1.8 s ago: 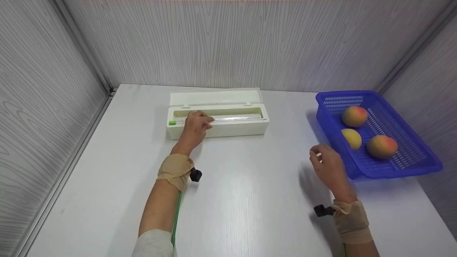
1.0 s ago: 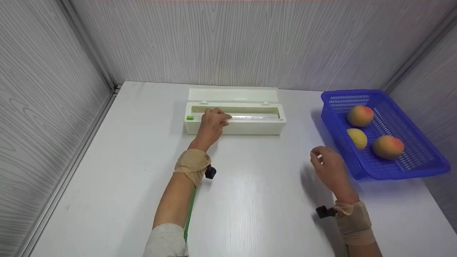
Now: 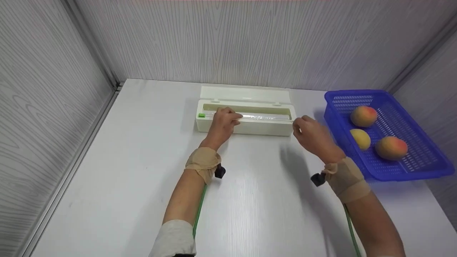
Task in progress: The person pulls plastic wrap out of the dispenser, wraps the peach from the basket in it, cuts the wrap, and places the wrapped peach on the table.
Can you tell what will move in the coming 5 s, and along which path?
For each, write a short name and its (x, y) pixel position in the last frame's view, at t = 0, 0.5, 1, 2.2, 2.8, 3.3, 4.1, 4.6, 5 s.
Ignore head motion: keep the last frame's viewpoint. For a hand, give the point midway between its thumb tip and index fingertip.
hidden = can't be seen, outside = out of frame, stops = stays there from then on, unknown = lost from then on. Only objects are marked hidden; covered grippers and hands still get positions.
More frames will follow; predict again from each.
left hand: (238, 117) (222, 106) (202, 104) (206, 100) (208, 98) (212, 108) (207, 101) (204, 98) (206, 95)
right hand: (292, 126) (279, 110) (275, 113) (277, 109) (275, 110) (280, 105) (284, 103) (288, 99) (289, 97)

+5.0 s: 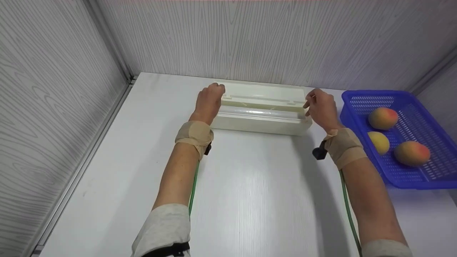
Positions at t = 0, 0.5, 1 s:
left hand: (218, 91) (220, 84) (221, 77)
right hand: (303, 95) (307, 90) (311, 84)

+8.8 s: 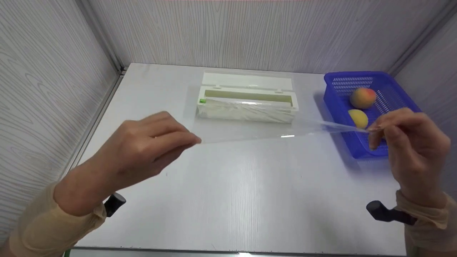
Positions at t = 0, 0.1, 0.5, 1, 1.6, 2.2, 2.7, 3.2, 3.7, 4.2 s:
clear plastic wrap sheet: hidden (265, 128) (259, 147) (256, 163) (252, 168) stops

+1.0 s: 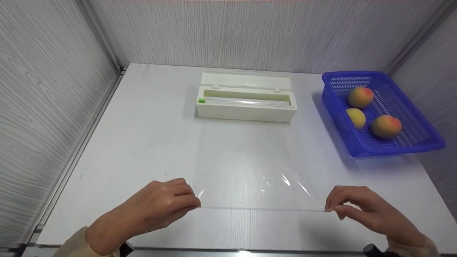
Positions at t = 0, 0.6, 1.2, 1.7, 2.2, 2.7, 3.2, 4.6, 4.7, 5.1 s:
left hand: (193, 202) (194, 213) (195, 213) (197, 216) (197, 216) (200, 221) (202, 222) (204, 215) stops
right hand: (330, 205) (309, 221) (301, 224) (291, 224) (291, 222) (292, 222) (309, 233) (356, 111) (359, 109) (360, 104)

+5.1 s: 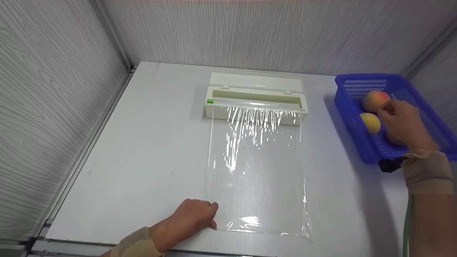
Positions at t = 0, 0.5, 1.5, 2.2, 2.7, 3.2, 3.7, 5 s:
yellow peach: (371, 123) (371, 123) (367, 121) (368, 123) (372, 124) (378, 120) (380, 108) (302, 163)
right hand: (376, 109) (372, 115) (368, 116) (364, 120) (367, 119) (375, 116) (380, 102) (294, 157)

